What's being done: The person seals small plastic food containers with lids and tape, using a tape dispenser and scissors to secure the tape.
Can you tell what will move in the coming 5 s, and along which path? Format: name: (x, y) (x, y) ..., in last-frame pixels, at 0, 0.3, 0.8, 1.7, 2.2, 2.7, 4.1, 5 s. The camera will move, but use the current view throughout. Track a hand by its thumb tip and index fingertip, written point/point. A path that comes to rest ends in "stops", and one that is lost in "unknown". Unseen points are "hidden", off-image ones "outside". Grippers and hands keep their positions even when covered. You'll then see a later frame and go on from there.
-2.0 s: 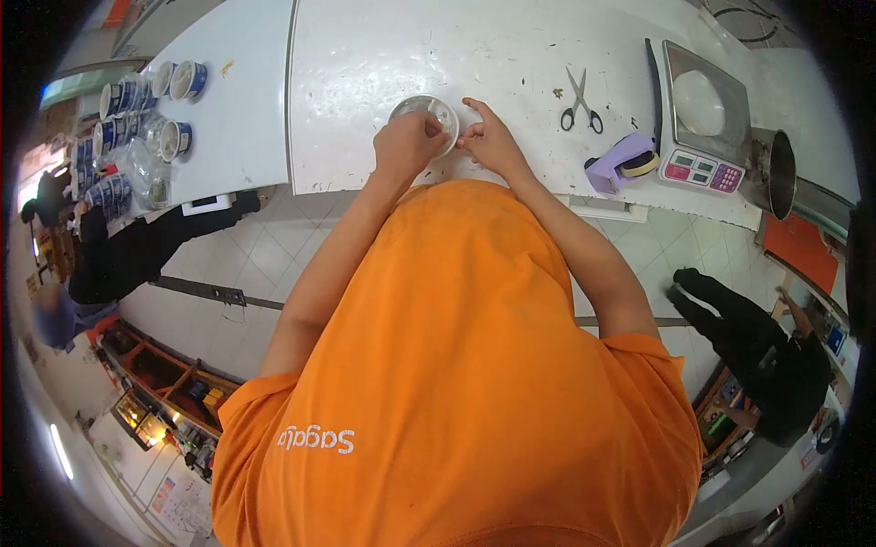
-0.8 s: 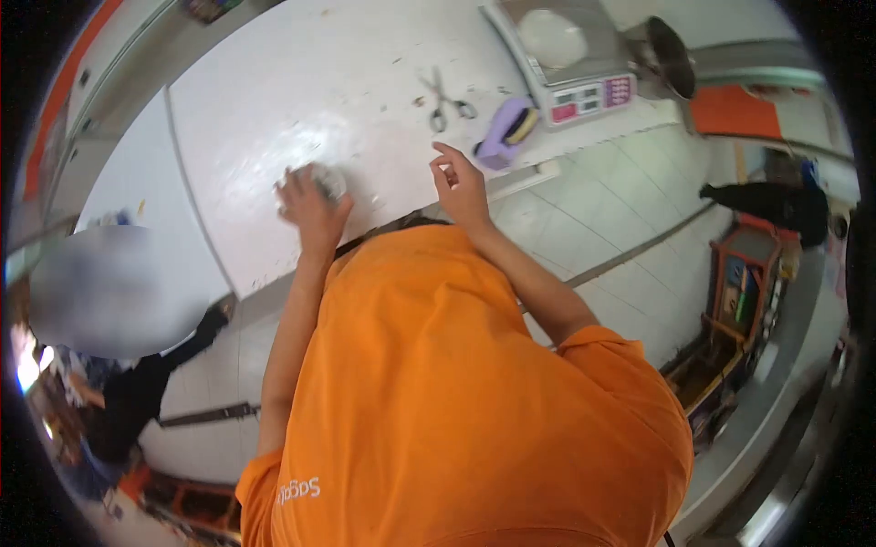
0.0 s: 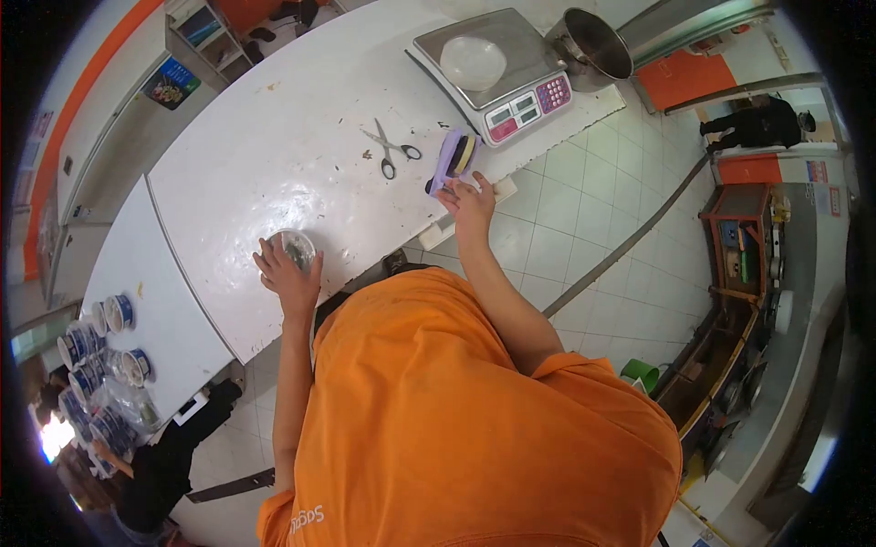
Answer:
left hand: (319, 256)/(276, 237) (320, 255)/(276, 237) (303, 261)/(272, 246) (308, 261)/(308, 262) (306, 250)/(304, 254) (304, 253)/(272, 240) (320, 250)/(292, 225) (321, 250)/(290, 223)
right hand: (456, 181)/(473, 174) (440, 199)/(467, 181) (441, 207)/(466, 187) (324, 256)/(306, 218) (320, 249)/(308, 209) (319, 249)/(300, 215) (447, 176)/(473, 164) (438, 193)/(468, 182)

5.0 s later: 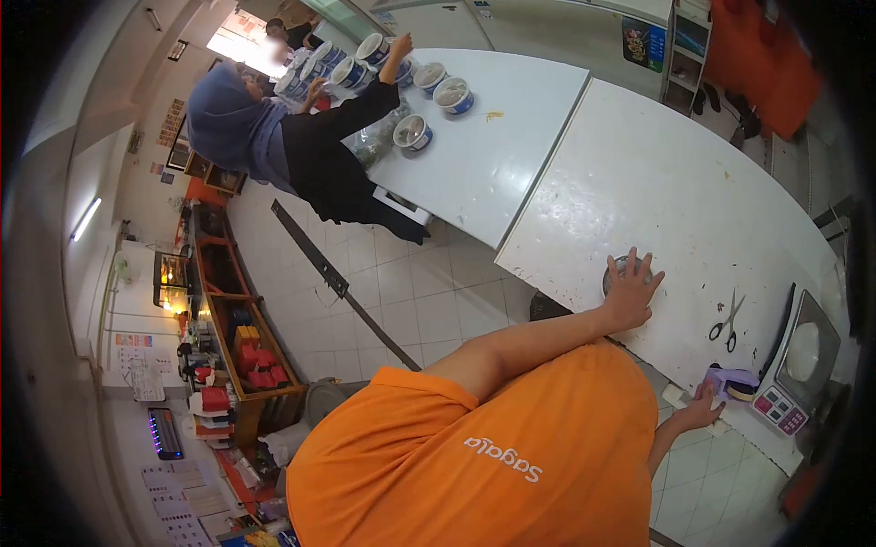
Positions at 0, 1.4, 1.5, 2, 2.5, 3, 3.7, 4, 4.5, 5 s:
left hand: (648, 313)/(659, 273) (638, 344)/(635, 341) (636, 341)/(630, 337) (632, 341)/(632, 337) (638, 338)/(638, 334) (638, 332)/(637, 326) (646, 307)/(640, 302) (646, 308)/(639, 303) (636, 304)/(643, 270) (634, 304)/(638, 261)
right hand: (711, 384)/(721, 400) (642, 341)/(671, 300) (640, 339)/(671, 295) (640, 347)/(662, 304) (645, 345)/(665, 312) (647, 337)/(667, 308) (643, 318)/(658, 300) (640, 314)/(655, 296) (638, 310)/(651, 292) (642, 306)/(658, 287)

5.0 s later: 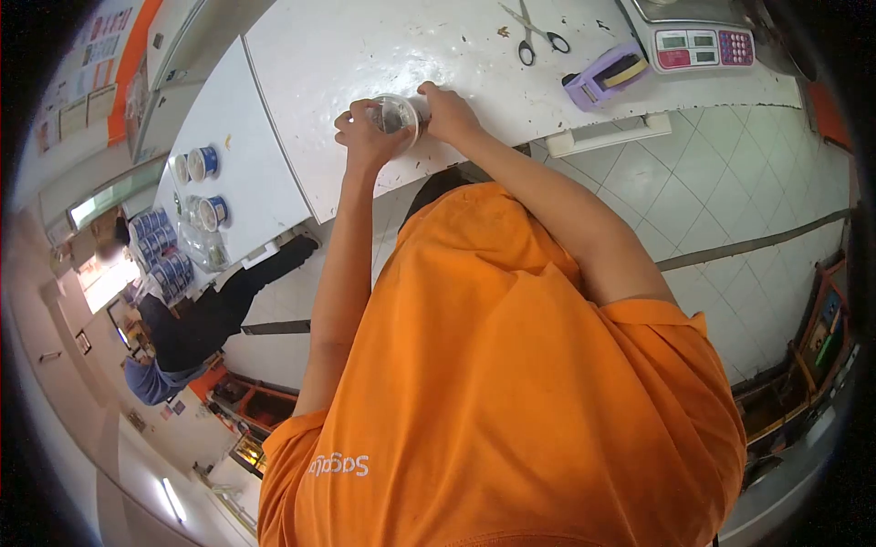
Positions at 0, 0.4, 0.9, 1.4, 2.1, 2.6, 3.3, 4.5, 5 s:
purple tape dispenser: (605, 77) (605, 77) (605, 77) (605, 77) (600, 58) (595, 44) stops
left hand: (410, 133)/(371, 104) (413, 132)/(368, 104) (413, 131)/(366, 103) (410, 132)/(360, 120) (431, 140)/(377, 105) (427, 155)/(391, 103) (429, 128)/(378, 94) (397, 144)/(400, 134) (391, 139)/(392, 135)
right hand: (429, 121)/(424, 91) (417, 131)/(430, 98) (423, 125)/(441, 100) (487, 112)/(479, 81) (571, 78)/(643, 63) (600, 59)/(643, 39) (604, 87)/(634, 69) (411, 145)/(442, 107) (410, 144)/(439, 110)

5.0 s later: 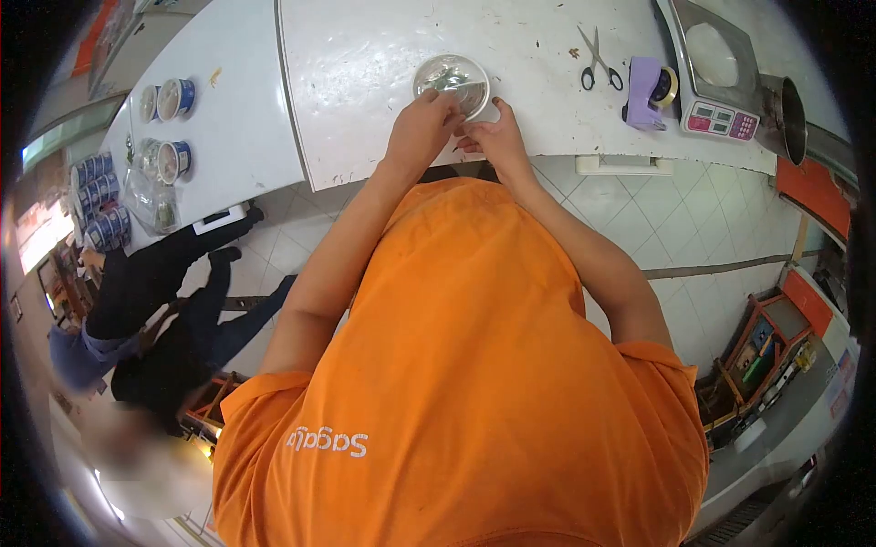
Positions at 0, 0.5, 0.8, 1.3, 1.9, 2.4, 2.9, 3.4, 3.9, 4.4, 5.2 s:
left hand: (458, 117)/(457, 112) (451, 130)/(460, 120) (450, 130)/(460, 120) (462, 128)/(461, 120) (462, 122)/(457, 116) (467, 130)/(460, 121) (453, 141)/(456, 127) (470, 123)/(473, 116) (482, 147)/(485, 132) unknown
right hand: (466, 127)/(495, 102) (464, 127)/(488, 99) (459, 122)/(485, 89) (470, 119)/(498, 79) (509, 115)/(514, 88) (502, 117)/(497, 88) (814, 306)/(845, 334) unknown

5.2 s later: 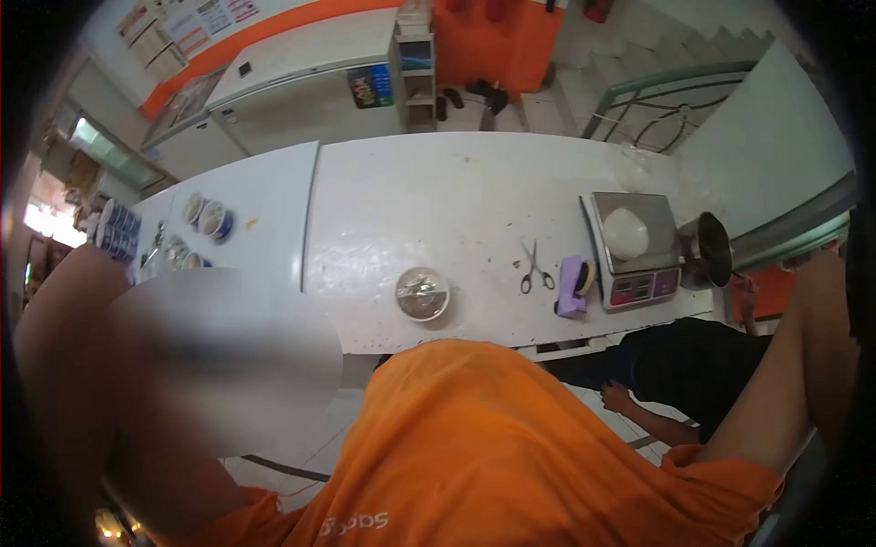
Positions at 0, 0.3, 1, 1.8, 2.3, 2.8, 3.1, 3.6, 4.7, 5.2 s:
round plastic food tub with clear lid: (423, 294) (423, 294) (423, 294) (423, 294) (421, 293) (415, 295) (409, 300) (401, 304) (429, 306) (430, 309)
right hand: (606, 395)/(610, 389) (602, 405)/(606, 401) (507, 194)/(497, 177) (425, 265)/(422, 252) (589, 297)/(593, 287) (580, 298)/(591, 291) (577, 299)/(588, 290) (574, 317)/(588, 305) (508, 308)/(519, 281) (463, 282)/(462, 247)

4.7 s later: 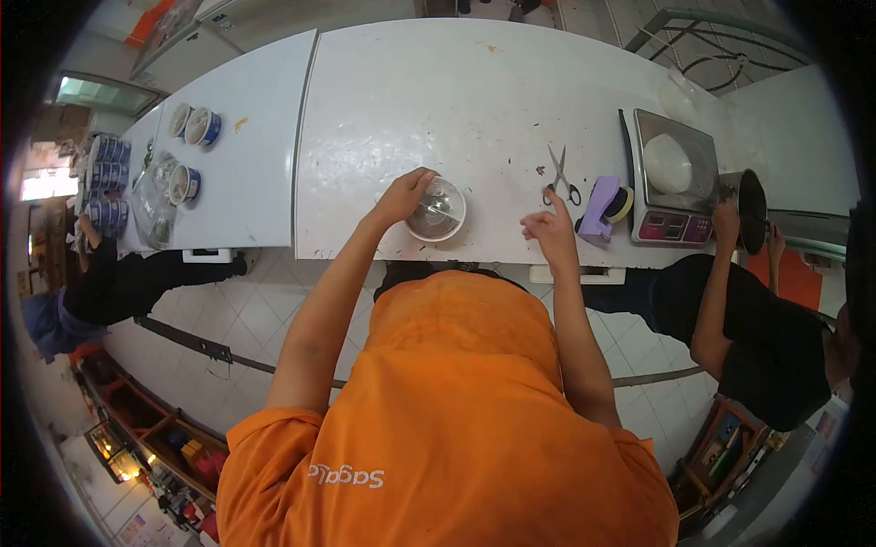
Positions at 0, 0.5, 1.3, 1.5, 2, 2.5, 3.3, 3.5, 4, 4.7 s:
left hand: (431, 176)/(435, 178) (456, 181)/(474, 168) (447, 140)/(450, 135) (449, 140)/(450, 139) (439, 153)/(441, 152) (431, 169)/(438, 167) (430, 170)/(441, 172) (417, 172)/(434, 172) (415, 174)/(431, 177) (466, 220)/(465, 181)
right hand: (528, 221)/(542, 191) (477, 186)/(479, 144) (475, 153)/(491, 123) (467, 148)/(483, 109) (461, 163)/(460, 127) (460, 182)/(459, 159) (460, 185)/(454, 152) (471, 199)/(467, 162) (464, 176)/(458, 160) (511, 207)/(515, 184)

